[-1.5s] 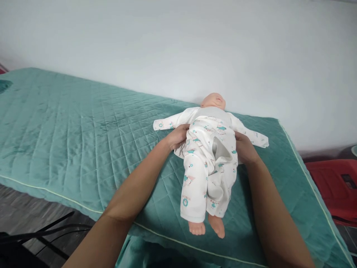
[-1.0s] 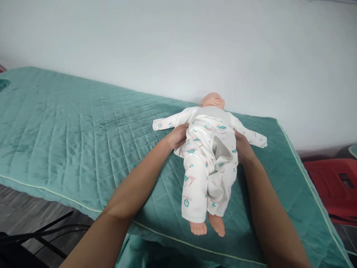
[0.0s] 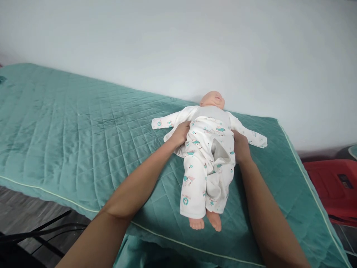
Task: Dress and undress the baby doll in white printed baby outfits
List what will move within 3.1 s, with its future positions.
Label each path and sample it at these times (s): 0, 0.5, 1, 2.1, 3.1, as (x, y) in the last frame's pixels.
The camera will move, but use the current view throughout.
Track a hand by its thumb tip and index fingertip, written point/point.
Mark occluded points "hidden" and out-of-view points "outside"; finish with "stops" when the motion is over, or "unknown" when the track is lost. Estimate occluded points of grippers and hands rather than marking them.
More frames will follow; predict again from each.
left hand: (196, 130)/(197, 130) (189, 127)/(190, 124) (195, 118)/(196, 118) (204, 110)/(200, 112) (199, 106)/(196, 111)
right hand: (226, 139)/(228, 143) (229, 134)/(227, 132) (226, 129)/(225, 127) (218, 114)/(221, 120) (223, 113)/(224, 121)

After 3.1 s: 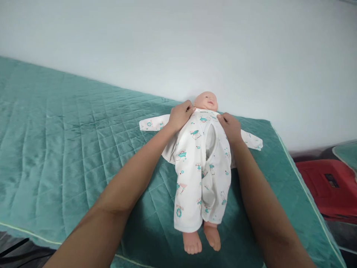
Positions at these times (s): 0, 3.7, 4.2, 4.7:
right hand: (219, 116)/(220, 124) (217, 140)/(214, 133) (218, 140)/(215, 141) (218, 139)/(215, 137)

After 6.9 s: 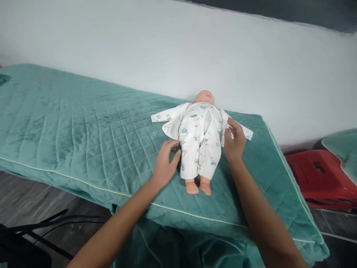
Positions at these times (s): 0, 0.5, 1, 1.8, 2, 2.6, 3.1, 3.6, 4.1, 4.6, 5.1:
white printed baby pants: (200, 141) (199, 143) (198, 143) (201, 145) (202, 147) (203, 145) (203, 148) (205, 146) (208, 145) (209, 149) (204, 151)
left hand: (181, 151)/(182, 143) (184, 179)/(190, 171) (186, 175)/(190, 169) (184, 180)/(188, 176) (180, 183)/(185, 176) (187, 179)/(191, 174) (179, 189)/(185, 184) (207, 185)/(209, 181) (208, 175)/(210, 171) (208, 187)/(211, 187) (199, 197)/(200, 186)
right hand: (223, 130)/(224, 122) (200, 120)/(204, 122) (202, 149)/(202, 142) (204, 179)/(199, 177) (201, 189)/(196, 189) (199, 184)/(196, 186) (203, 189)/(201, 192) (215, 185)/(215, 180) (224, 183)/(222, 184) (230, 195)/(229, 197) (222, 200)/(220, 200)

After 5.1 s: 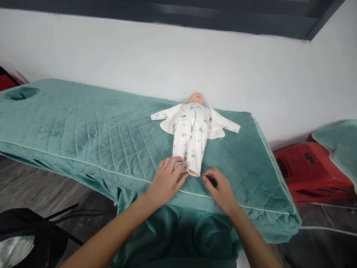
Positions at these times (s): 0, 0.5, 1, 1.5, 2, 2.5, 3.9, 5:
white printed baby pants: (190, 138) (189, 134) (186, 134) (187, 136) (185, 146) stops
left hand: (186, 174)/(187, 165) (181, 168)/(179, 167) (175, 168)/(173, 167) (177, 167)/(176, 157) (175, 136)/(178, 138) (182, 135)/(181, 136) (165, 127)/(162, 126) (178, 123)/(179, 127)
right hand: (205, 177)/(204, 177) (187, 167)/(182, 160) (184, 169)/(180, 169) (209, 146)/(205, 139) (203, 139)/(198, 138) (204, 144)/(199, 144) (218, 139)/(224, 137) (196, 141)/(192, 141)

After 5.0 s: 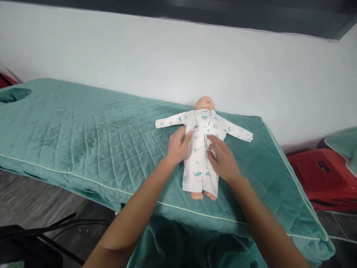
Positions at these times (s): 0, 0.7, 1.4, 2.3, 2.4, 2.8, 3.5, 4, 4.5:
left hand: (192, 134)/(191, 138) (205, 121)/(207, 124) (200, 110)/(202, 111) (204, 107)/(208, 107) (206, 108)/(208, 106) (205, 111)/(206, 106) (202, 110)/(209, 110) (203, 114)/(207, 113) (203, 120)/(204, 122)
right hand: (211, 153)/(206, 154) (210, 112)/(213, 114) (211, 113)/(212, 115) (204, 114)/(206, 111) (204, 114)/(206, 111) (203, 115)/(205, 111) (203, 115)/(207, 111) (207, 122)/(208, 124) (208, 123)/(210, 124)

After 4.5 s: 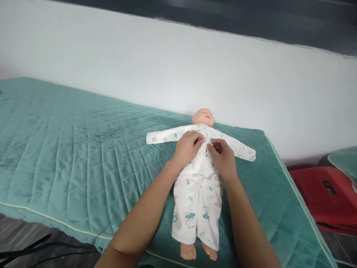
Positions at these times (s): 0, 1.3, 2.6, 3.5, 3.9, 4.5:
left hand: (203, 140)/(204, 143) (205, 143)/(208, 137) (203, 147)/(206, 143) (203, 157)/(200, 159) (210, 157)/(206, 156) (207, 160)/(204, 157)
right hand: (208, 144)/(210, 144) (202, 149)/(204, 143) (207, 159)/(210, 162) (207, 156)/(211, 158) (208, 154)/(209, 156) (209, 152)/(208, 160)

